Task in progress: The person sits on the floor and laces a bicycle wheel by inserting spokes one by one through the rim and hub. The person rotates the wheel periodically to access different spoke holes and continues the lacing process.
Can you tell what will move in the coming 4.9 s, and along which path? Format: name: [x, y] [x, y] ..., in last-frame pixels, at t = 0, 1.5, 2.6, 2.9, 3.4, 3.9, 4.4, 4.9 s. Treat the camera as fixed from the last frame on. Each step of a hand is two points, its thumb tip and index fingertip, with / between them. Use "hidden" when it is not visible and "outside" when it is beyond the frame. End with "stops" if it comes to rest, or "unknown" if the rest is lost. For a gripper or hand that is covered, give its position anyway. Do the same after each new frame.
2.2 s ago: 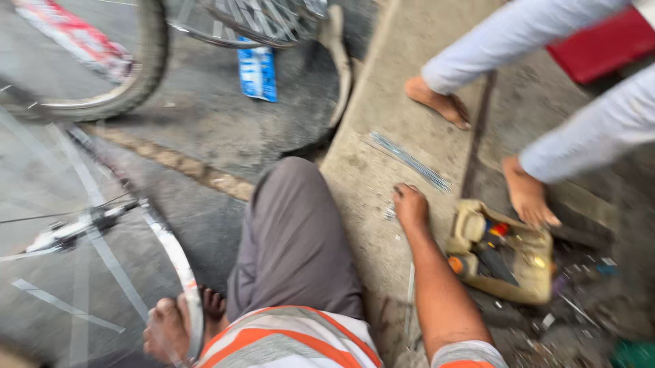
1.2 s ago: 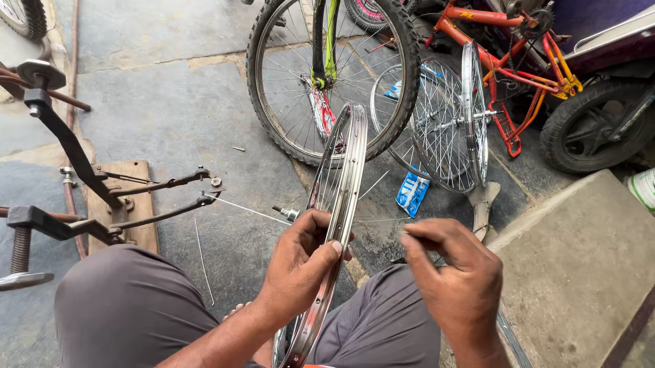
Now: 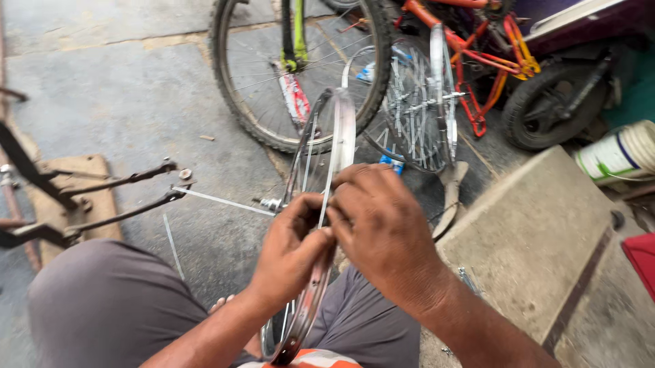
partly laced chrome bicycle wheel: [309, 220] [309, 191] [315, 201] [293, 200] [310, 196] [298, 192] [278, 205] [301, 203]
left hand: [324, 230]/[333, 211] [323, 195]/[334, 181] [312, 194]/[326, 190] [295, 196]/[304, 189] [325, 212]/[321, 186] [292, 231]/[285, 215] [288, 178]/[301, 183] [297, 173]/[314, 190]
right hand: [331, 213]/[338, 200] [332, 209]/[331, 187] [373, 183]/[375, 173] [340, 210]/[340, 211] [309, 180]/[305, 162] [281, 189]/[291, 175] [314, 186]/[314, 187] [303, 175]/[294, 160]

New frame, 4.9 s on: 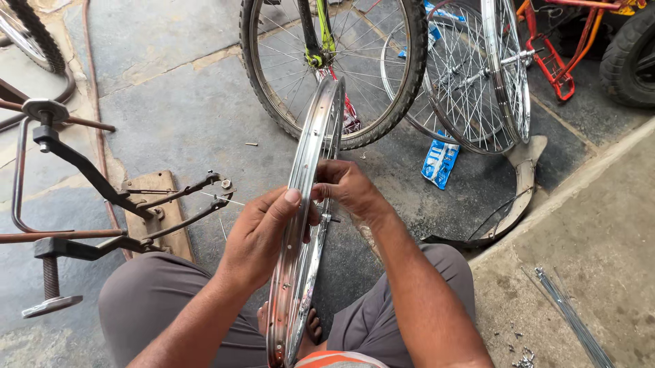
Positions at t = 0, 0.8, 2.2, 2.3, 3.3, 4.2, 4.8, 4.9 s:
partly laced chrome bicycle wheel: [305, 220] [295, 204] [302, 219] [300, 218] [302, 208] [307, 198] [308, 209] [306, 215]
left hand: [286, 195]/[312, 209] [309, 288]/[293, 296] [330, 214]/[335, 193] [327, 213]/[335, 188] [318, 188]/[327, 171] [323, 182]/[339, 169] [279, 137]/[291, 136] [270, 101]/[283, 116]
right hand: [311, 187]/[305, 170] [471, 271]/[474, 261] [330, 187]/[337, 177] [327, 196]/[333, 183] [317, 196]/[314, 181] [316, 193]/[320, 181] [294, 217]/[297, 183] [288, 225]/[292, 189]

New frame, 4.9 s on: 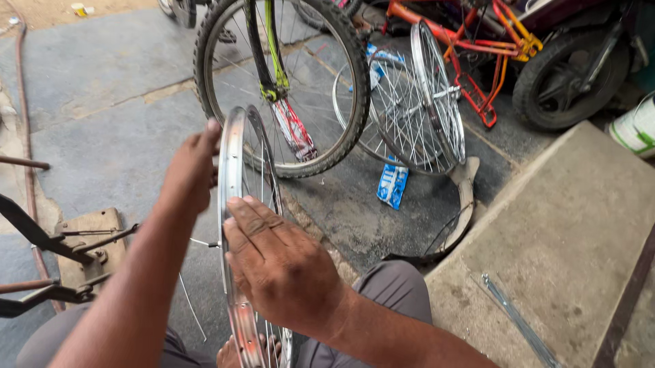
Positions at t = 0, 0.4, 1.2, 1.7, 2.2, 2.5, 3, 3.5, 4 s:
partly laced chrome bicycle wheel: [254, 245] [231, 238] [260, 227] [269, 255] [253, 258] [251, 260] [257, 252] [256, 239] [258, 234]
left hand: [215, 134]/[232, 148] [267, 265]/[255, 258] [253, 245]/[256, 238] [278, 264]/[287, 233] [283, 261]/[292, 227] [284, 263]/[292, 225] [287, 232]/[292, 231] [275, 227]/[283, 215] [275, 224]/[290, 210]
right hand: [228, 257]/[232, 220] [294, 291]/[301, 254] [486, 358]/[493, 353] [423, 255]/[423, 241] [273, 228]/[278, 219] [270, 236]/[274, 222] [277, 247]/[273, 225] [271, 241]/[265, 219] [269, 239]/[263, 218]

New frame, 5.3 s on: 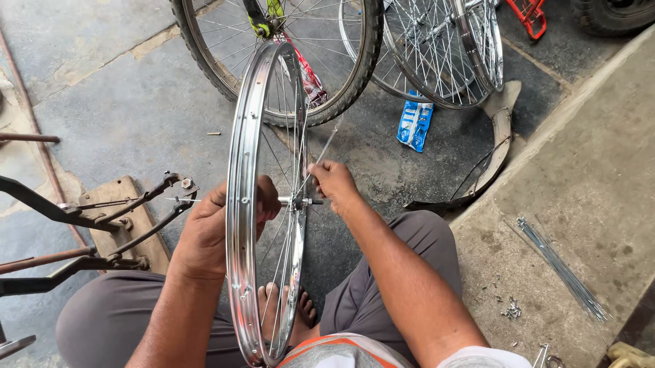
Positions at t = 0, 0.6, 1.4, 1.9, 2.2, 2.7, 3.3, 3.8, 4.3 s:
partly laced chrome bicycle wheel: [268, 204] [259, 204] [262, 215] [245, 199] [247, 201] [248, 210] [258, 227] [241, 240] [238, 238]
left hand: [253, 205]/[261, 205] [258, 229]/[252, 197] [233, 224]/[239, 187] [289, 283]/[274, 282] [287, 280]/[273, 284] [247, 245]/[247, 214] [278, 243]/[281, 212] stops
right hand: [307, 164]/[307, 173] [275, 176]/[283, 147] [255, 216]/[258, 191] [499, 273]/[502, 265] [500, 283]/[503, 273] [502, 265]/[506, 262] [328, 220]/[327, 206] [256, 218]/[258, 206] [250, 230]/[248, 216]

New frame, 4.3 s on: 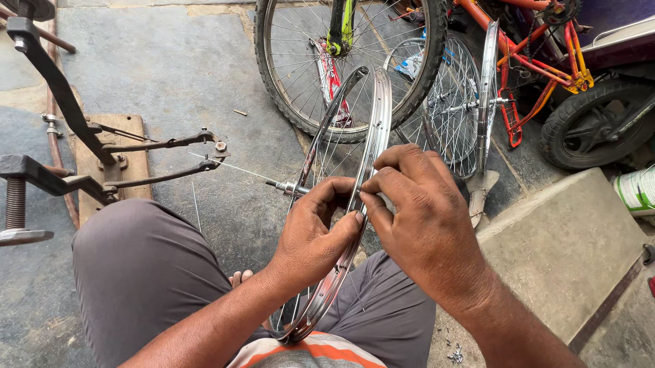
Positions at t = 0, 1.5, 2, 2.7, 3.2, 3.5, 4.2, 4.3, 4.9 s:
partly laced chrome bicycle wheel: [333, 202] [339, 187] [338, 188] [331, 188] [315, 171] [321, 182] [328, 184] [326, 191] [308, 193]
left hand: [357, 218]/[363, 191] [344, 181]/[352, 172] [341, 181]/[353, 173] [322, 181]/[335, 171] [345, 149]/[335, 139] [334, 183]/[328, 163] [343, 236]/[330, 209] [343, 189]/[326, 158] [350, 147]/[362, 140]
right hand: [362, 197]/[369, 185] [357, 195]/[351, 170] [360, 192]/[355, 175] [380, 184]/[383, 179] [320, 209]/[313, 203] [322, 162]/[324, 148] [312, 172]/[325, 155] [303, 181]/[321, 161] [327, 169]/[327, 179]

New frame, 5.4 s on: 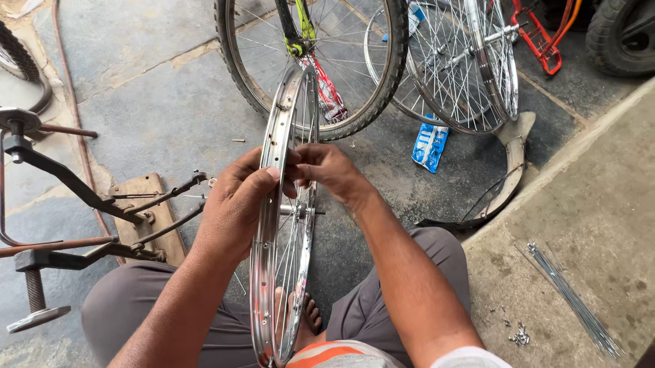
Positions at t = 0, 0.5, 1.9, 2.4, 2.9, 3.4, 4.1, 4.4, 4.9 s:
partly laced chrome bicycle wheel: [285, 213] [281, 209] [276, 216] [260, 224] [259, 223] [254, 222] [268, 202] [272, 199] [273, 195]
left hand: [273, 172]/[291, 158] [259, 178]/[271, 154] [289, 231]/[293, 207] [297, 230]/[302, 203] [291, 231]/[299, 200] [284, 213]/[298, 193] [286, 195]/[298, 183] [284, 193]/[295, 178] [283, 188]/[303, 174]
right hand: [290, 167]/[287, 155] [294, 179]/[308, 140] [454, 222]/[456, 210] [281, 198]/[284, 185] [283, 208]/[283, 192] [265, 217]/[266, 197] [273, 214]/[260, 192] [276, 205]/[274, 189] [281, 208]/[286, 195]

